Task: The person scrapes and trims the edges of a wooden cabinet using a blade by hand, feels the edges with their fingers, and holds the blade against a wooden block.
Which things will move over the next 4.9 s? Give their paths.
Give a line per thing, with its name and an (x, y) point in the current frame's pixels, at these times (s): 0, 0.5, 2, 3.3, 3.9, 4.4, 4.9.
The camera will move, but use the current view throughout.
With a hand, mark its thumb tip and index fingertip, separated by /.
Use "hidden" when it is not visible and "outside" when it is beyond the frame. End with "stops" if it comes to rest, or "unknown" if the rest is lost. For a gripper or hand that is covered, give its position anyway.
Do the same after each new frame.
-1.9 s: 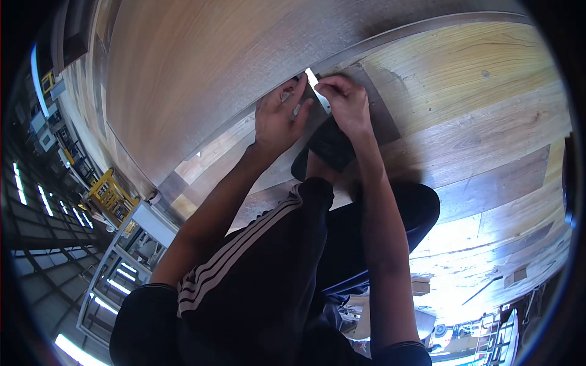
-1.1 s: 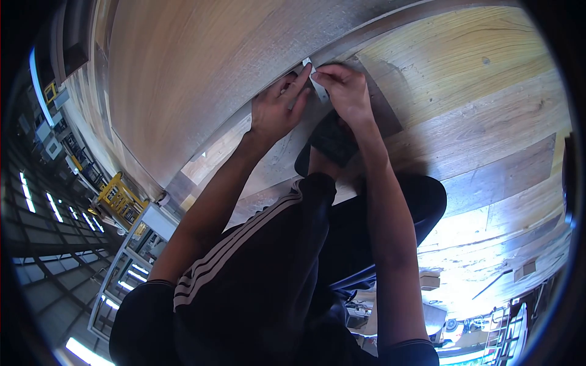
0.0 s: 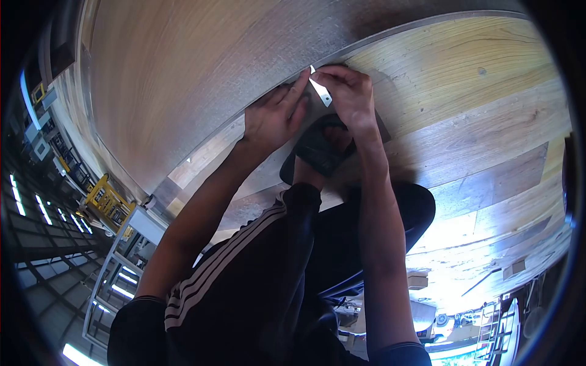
silver metal utility blade: (319, 86) (351, 70) (342, 67) (338, 71) (345, 67) (359, 60) (345, 68)
left hand: (303, 102)/(310, 71) (330, 96)/(337, 53) (320, 100)/(322, 53) (317, 99)/(320, 55) (322, 98)/(324, 51) (335, 95)/(337, 46) (330, 105)/(322, 50)
right hand: (316, 74)/(316, 71) (350, 62)/(349, 58) (341, 65)/(338, 60) (338, 64)/(336, 61) (348, 60)/(344, 57) (370, 58)/(359, 50) (347, 59)/(342, 56)

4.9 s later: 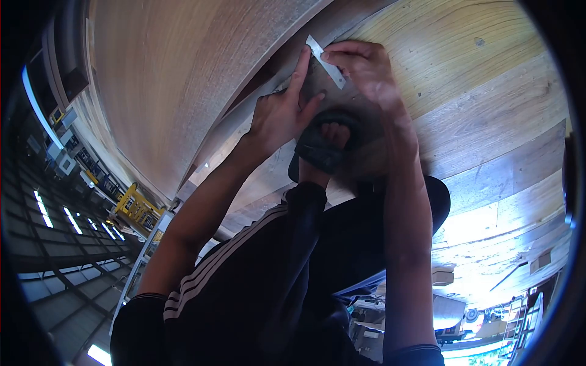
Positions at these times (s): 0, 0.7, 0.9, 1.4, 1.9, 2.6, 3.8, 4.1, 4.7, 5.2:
silver metal utility blade: (326, 62) (339, 51) (340, 51) (334, 56) (332, 55) (336, 54) (341, 50) (343, 49) (354, 42) (358, 40)
left hand: (318, 102)/(298, 49) (328, 92)/(312, 38) (330, 92)/(314, 37) (326, 94)/(307, 41) (322, 94)/(305, 41) (325, 93)/(308, 40) (332, 90)/(314, 35) (335, 89)/(316, 33) (343, 83)/(324, 26) (347, 81)/(328, 22)
right hand: (326, 54)/(323, 50) (349, 49)/(337, 43) (347, 45)/(340, 39) (336, 49)/(333, 41) (334, 50)/(331, 47) (339, 45)/(334, 42) (346, 42)/(340, 38) (357, 41)/(342, 40) (368, 40)/(352, 34) (374, 39)/(364, 38)

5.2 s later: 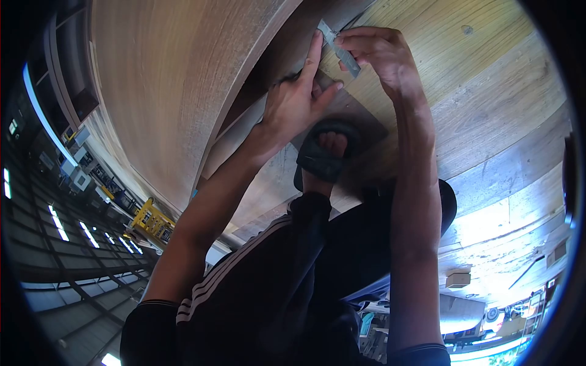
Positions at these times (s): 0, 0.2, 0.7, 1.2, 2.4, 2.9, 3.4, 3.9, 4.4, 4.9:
silver metal utility blade: (340, 48) (345, 43) (360, 30) (396, 6) (403, 0) outside hidden hidden hidden outside
left hand: (336, 90)/(309, 34) (342, 88)/(315, 30) (358, 78)/(328, 17) (390, 54)/outside (401, 49)/outside (470, 10)/outside unknown
right hand: (354, 45)/(344, 45) (360, 40)/(344, 35) (383, 28)/(363, 24) (412, 2)/outside outside outside unknown

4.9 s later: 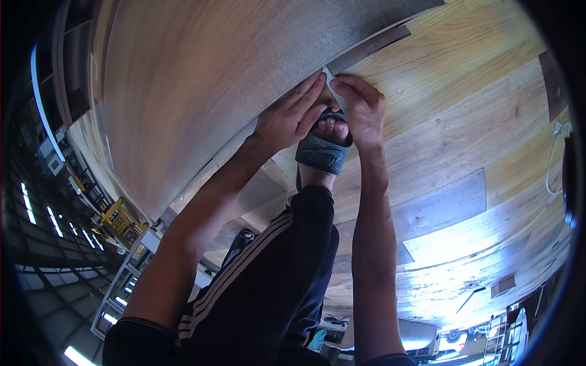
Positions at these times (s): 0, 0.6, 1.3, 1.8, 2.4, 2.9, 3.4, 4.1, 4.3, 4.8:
silver metal utility blade: (334, 90) (339, 88) (346, 85) (348, 83) (351, 81) (349, 84) (352, 81) (357, 81) (360, 77) (367, 73)
left hand: (321, 107)/(323, 77) (328, 110)/(330, 73) (333, 106)/(340, 71) (334, 105)/(341, 69) (337, 106)/(343, 66) (335, 106)/(343, 69) (340, 103)/(348, 66) (344, 104)/(351, 64) (347, 101)/(355, 61) (353, 98)/(362, 58)
right hand: (336, 82)/(332, 80) (340, 82)/(336, 78) (350, 80)/(343, 77) (354, 78)/(346, 74) (356, 76)/(348, 71) (352, 79)/(346, 74) (357, 76)/(351, 71) (362, 75)/(355, 69) (366, 73)/(358, 67) (375, 69)/(366, 62)

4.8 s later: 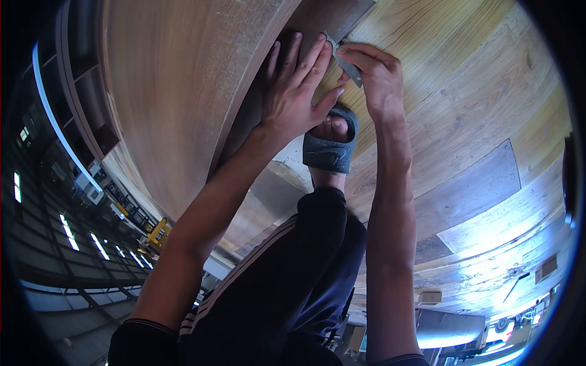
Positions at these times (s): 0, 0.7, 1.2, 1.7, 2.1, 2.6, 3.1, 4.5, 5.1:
silver metal utility blade: (343, 59) (350, 54) (352, 51) (361, 45) (382, 33) (362, 47) (363, 47) (369, 48) (372, 44)
left hand: (337, 89)/(330, 45) (346, 85)/(336, 39) (349, 82)/(340, 36) (357, 77)/(347, 30) (373, 67)/(366, 16) (354, 77)/(348, 31) (354, 74)/(351, 32) (355, 70)/(357, 33) (360, 70)/(359, 30)
right hand: (349, 52)/(340, 47) (357, 47)/(346, 43) (360, 44)/(349, 40) (368, 38)/(357, 34) (389, 26)/(377, 21) (360, 39)/(356, 36) (359, 37)/(355, 37) (367, 38)/(358, 36) (373, 38)/(363, 32)

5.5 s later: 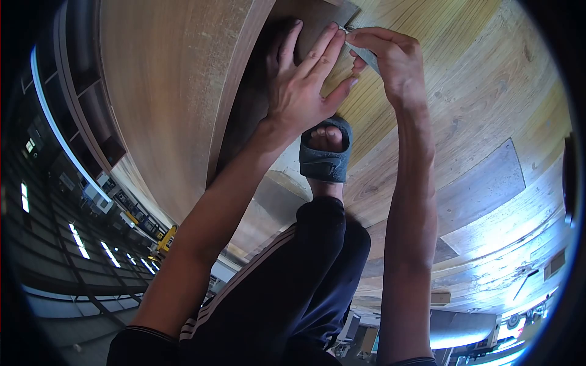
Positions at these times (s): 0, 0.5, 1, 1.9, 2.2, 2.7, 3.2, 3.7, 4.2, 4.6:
silver metal utility blade: (360, 50) (368, 46) (361, 52) (366, 47) (369, 43) (373, 37) (369, 51) (363, 47) (367, 42) (370, 39)
left hand: (351, 80)/(344, 35) (357, 80)/(345, 30) (349, 87)/(344, 43) (358, 89)/(348, 37) (361, 90)/(349, 34) (366, 85)/(356, 25) (360, 99)/(350, 40) (357, 93)/(345, 38) (361, 93)/(347, 32) (365, 91)/(350, 28)
right hand: (360, 39)/(350, 37) (369, 34)/(358, 29) (361, 41)/(351, 40) (369, 35)/(357, 34) (369, 31)/(358, 30) (377, 24)/(363, 21) (368, 39)/(360, 39) (360, 34)/(352, 35) (365, 30)/(356, 29) (373, 25)/(360, 27)

